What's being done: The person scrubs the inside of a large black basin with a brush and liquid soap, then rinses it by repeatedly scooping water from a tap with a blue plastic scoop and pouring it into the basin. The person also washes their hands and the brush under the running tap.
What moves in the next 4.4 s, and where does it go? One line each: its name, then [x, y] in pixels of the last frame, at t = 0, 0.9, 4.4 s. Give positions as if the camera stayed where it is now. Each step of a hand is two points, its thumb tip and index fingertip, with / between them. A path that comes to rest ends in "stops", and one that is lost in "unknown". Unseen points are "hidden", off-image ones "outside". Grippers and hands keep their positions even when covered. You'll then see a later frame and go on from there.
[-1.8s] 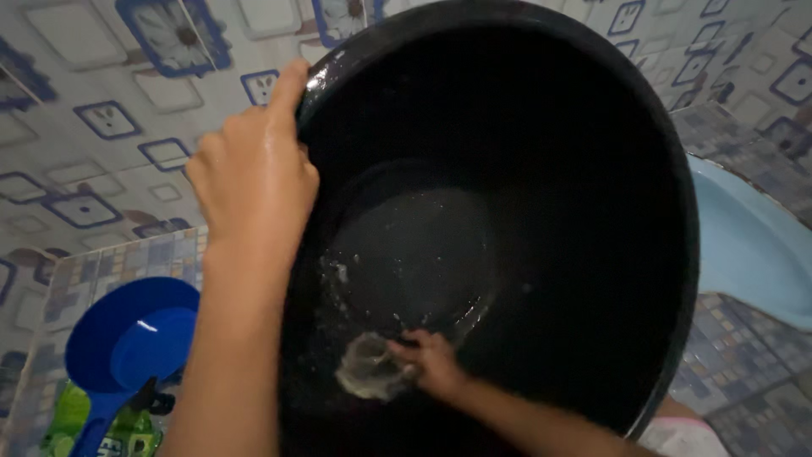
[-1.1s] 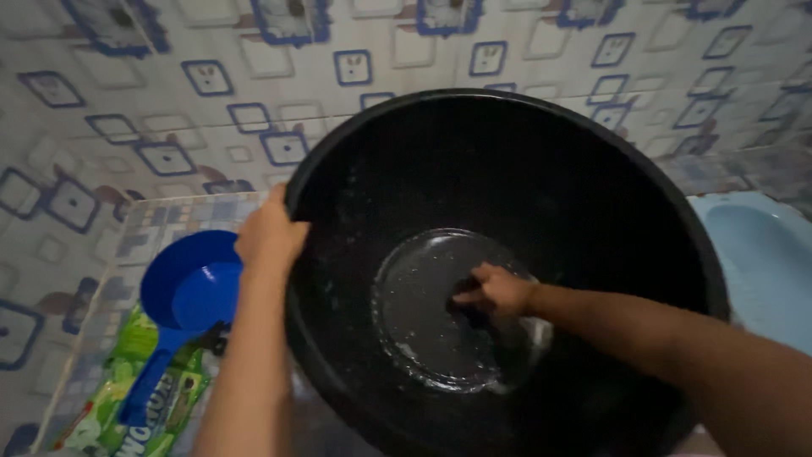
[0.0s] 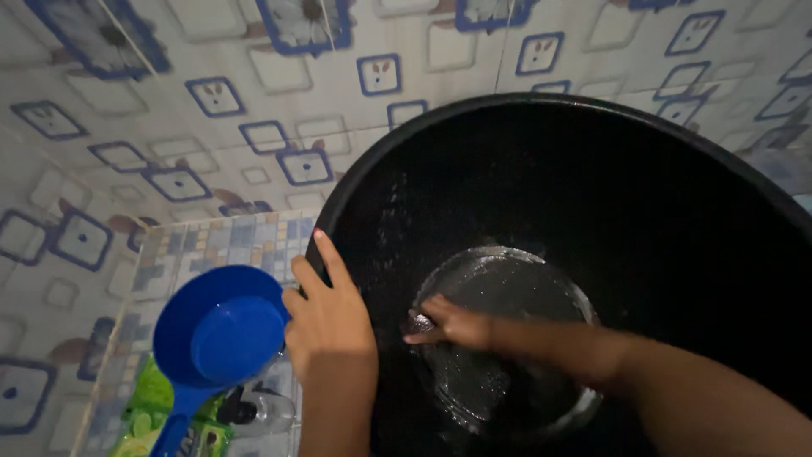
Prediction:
large black basin: [552, 305] [508, 285] [563, 325]
dark-backed scrub brush: [422, 322] [534, 258] [519, 419]
left hand: [336, 310]/[314, 234] [323, 296]/[306, 228] [334, 280]/[315, 211]
right hand: [414, 328]/[416, 312] [512, 247]/[523, 238] [523, 426]/[495, 389]

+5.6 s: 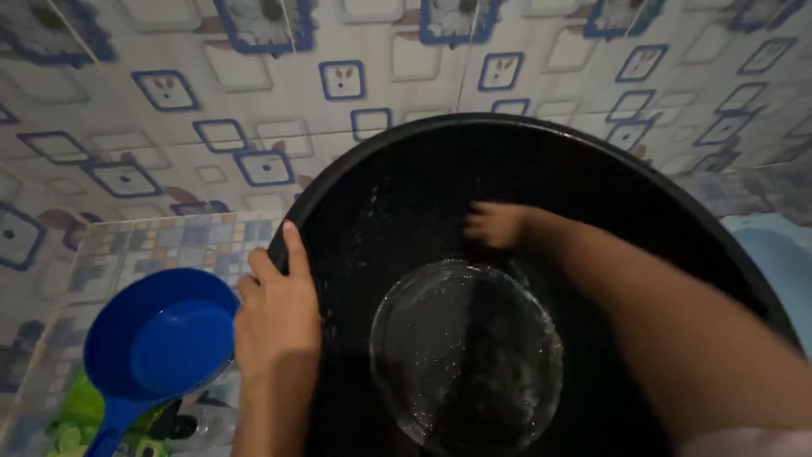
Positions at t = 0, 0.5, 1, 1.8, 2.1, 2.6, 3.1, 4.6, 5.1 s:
large black basin: [520, 311] [515, 297] [528, 299] [517, 293] [513, 286] [508, 283] [522, 256] [482, 304] [513, 334]
dark-backed scrub brush: [477, 226] [489, 248] [397, 307] [509, 295] [411, 334] [374, 274] [321, 189] outside outside
left hand: [287, 307]/[279, 223] [286, 309]/[274, 221] [293, 297]/[283, 215] [303, 302]/[280, 219] [281, 275]/[261, 208] [282, 250]/[245, 228] [298, 256]/[250, 226] [296, 263]/[262, 226] [292, 263]/[277, 223]
right hand: [506, 249]/[487, 248] [525, 285]/[502, 280] [411, 298]/[401, 303] [493, 304]/[490, 288] [406, 337]/[416, 335] [370, 367]/[359, 344] [339, 183]/[334, 172] outside outside/[748, 434]

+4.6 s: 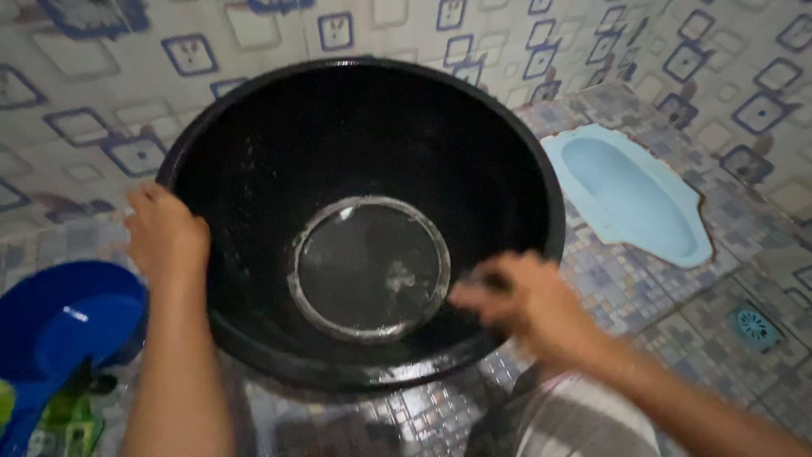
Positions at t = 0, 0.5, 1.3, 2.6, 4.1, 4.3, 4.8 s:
large black basin: [362, 228] [377, 233] [366, 225] [326, 215] [356, 195] [360, 199] [358, 251]
dark-backed scrub brush: [487, 282] [538, 249] [568, 119] [345, 113] hidden [426, 323] [325, 360]
left hand: [191, 220]/[152, 193] [179, 205]/[158, 172] [423, 204]/[346, 199] [263, 19]/[257, 77] [355, 307]/[338, 312] [369, 293]/[352, 297] [129, 350]/[22, 376]
right hand: [499, 303]/[487, 272] [532, 261]/[505, 236] [578, 114]/[606, 78] [371, 132]/[371, 110] [485, 225]/[487, 211] [417, 324]/[442, 306] [325, 382]/[309, 354]

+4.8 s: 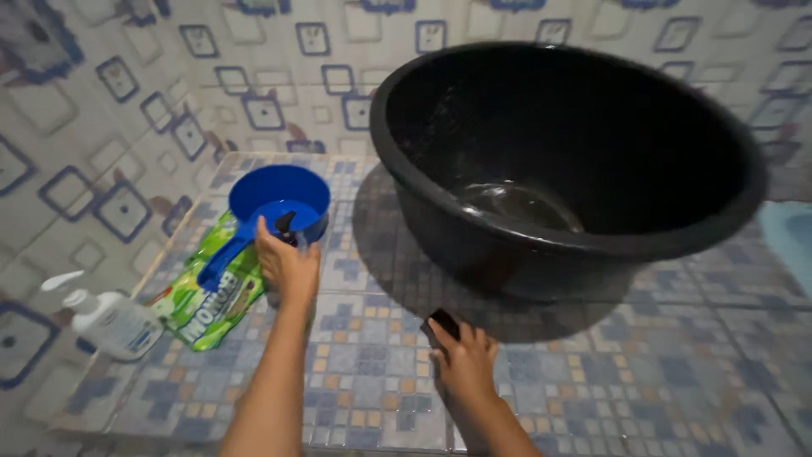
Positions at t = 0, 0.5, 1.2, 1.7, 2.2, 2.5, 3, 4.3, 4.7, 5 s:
large black basin: [558, 171] [558, 171] [558, 171] [558, 171] [558, 171] [558, 171] [558, 171] [550, 193] stops
dark-backed scrub brush: [445, 328] [459, 348] [459, 348] [459, 348] [459, 348] [459, 348] [459, 348] [578, 316] [526, 307] [638, 317]
clear soap bottle with black pump: [289, 251] [412, 323] [532, 402] [559, 375] [560, 380] [604, 376] [521, 368] [322, 292] stops
left hand: [312, 241]/[255, 219] [428, 310]/[401, 302] [532, 424]/[549, 373] [543, 401]/[541, 334] [508, 386]/[512, 374] [495, 377]/[494, 373] [484, 423]/[474, 331] [535, 284]/[529, 237] [541, 281]/[528, 247] [540, 284]/[529, 250]
right hand: [434, 352]/[431, 319] [390, 372]/[454, 304] [495, 404]/[581, 374] [524, 367]/[595, 351] [545, 361]/[612, 355] [594, 350]/[677, 344] [508, 340]/[563, 320] [542, 301]/[557, 285] [499, 307]/[500, 288] [621, 307]/[654, 303]

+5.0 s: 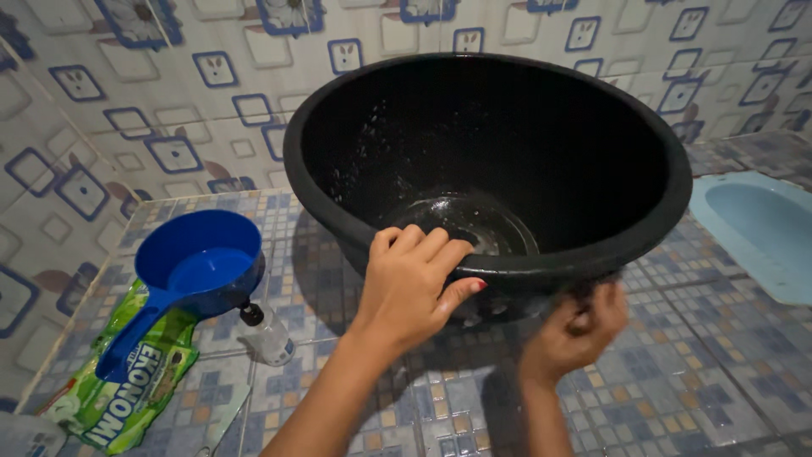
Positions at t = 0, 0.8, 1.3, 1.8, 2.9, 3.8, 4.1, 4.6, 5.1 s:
large black basin: [486, 188] [482, 185] [456, 189] [471, 189] [478, 182] stops
dark-backed scrub brush: [584, 302] [609, 298] [611, 189] hidden [607, 186] hidden hidden outside outside
clear soap bottle with black pump: [268, 336] [268, 336] [268, 336] hidden [171, 111] outside outside outside outside
left hand: [482, 286]/[466, 251] [485, 282]/[465, 257] [481, 268]/[455, 282] [464, 248]/[449, 254] [80, 11]/outside outside outside outside outside
right hand: [571, 291]/[600, 282] [602, 285]/[631, 277] [619, 191]/[608, 186] [676, 273]/[681, 271] [549, 101]/[549, 98] outside outside outside outside

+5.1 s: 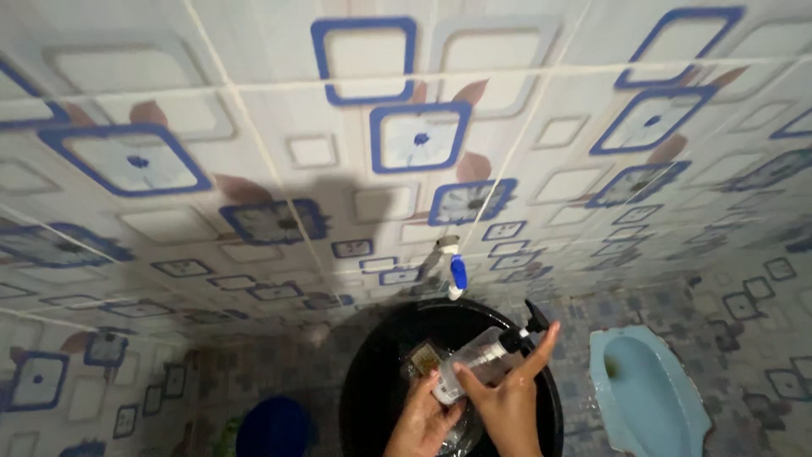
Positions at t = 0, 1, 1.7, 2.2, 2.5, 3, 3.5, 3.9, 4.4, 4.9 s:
dark-backed scrub brush: [428, 363] [474, 402] [468, 427] [467, 426] [471, 419] [433, 437] [467, 374] [533, 322] [478, 289] [486, 287]
clear soap bottle with black pump: [478, 361] [480, 352] [478, 376] [477, 374] [479, 371] [467, 412] [421, 352] [401, 360] [396, 361] [397, 370]
left hand: [430, 372]/[439, 365] [456, 363]/[474, 357] [468, 406]/[472, 384] [450, 389]/[476, 390] [448, 387]/[473, 392] [423, 428]/[435, 389] [464, 382]/[454, 346] [420, 373]/[427, 337] [404, 368]/[423, 349] [397, 369]/[421, 353]
right hand: [460, 367]/[556, 331] [470, 310]/[504, 278] [466, 343]/[499, 318] [464, 338]/[494, 315] [465, 332]/[496, 305] [482, 353]/[490, 330] [478, 393]/[466, 368] [541, 317]/[563, 298] [466, 310]/[457, 283] [492, 285]/[498, 266]

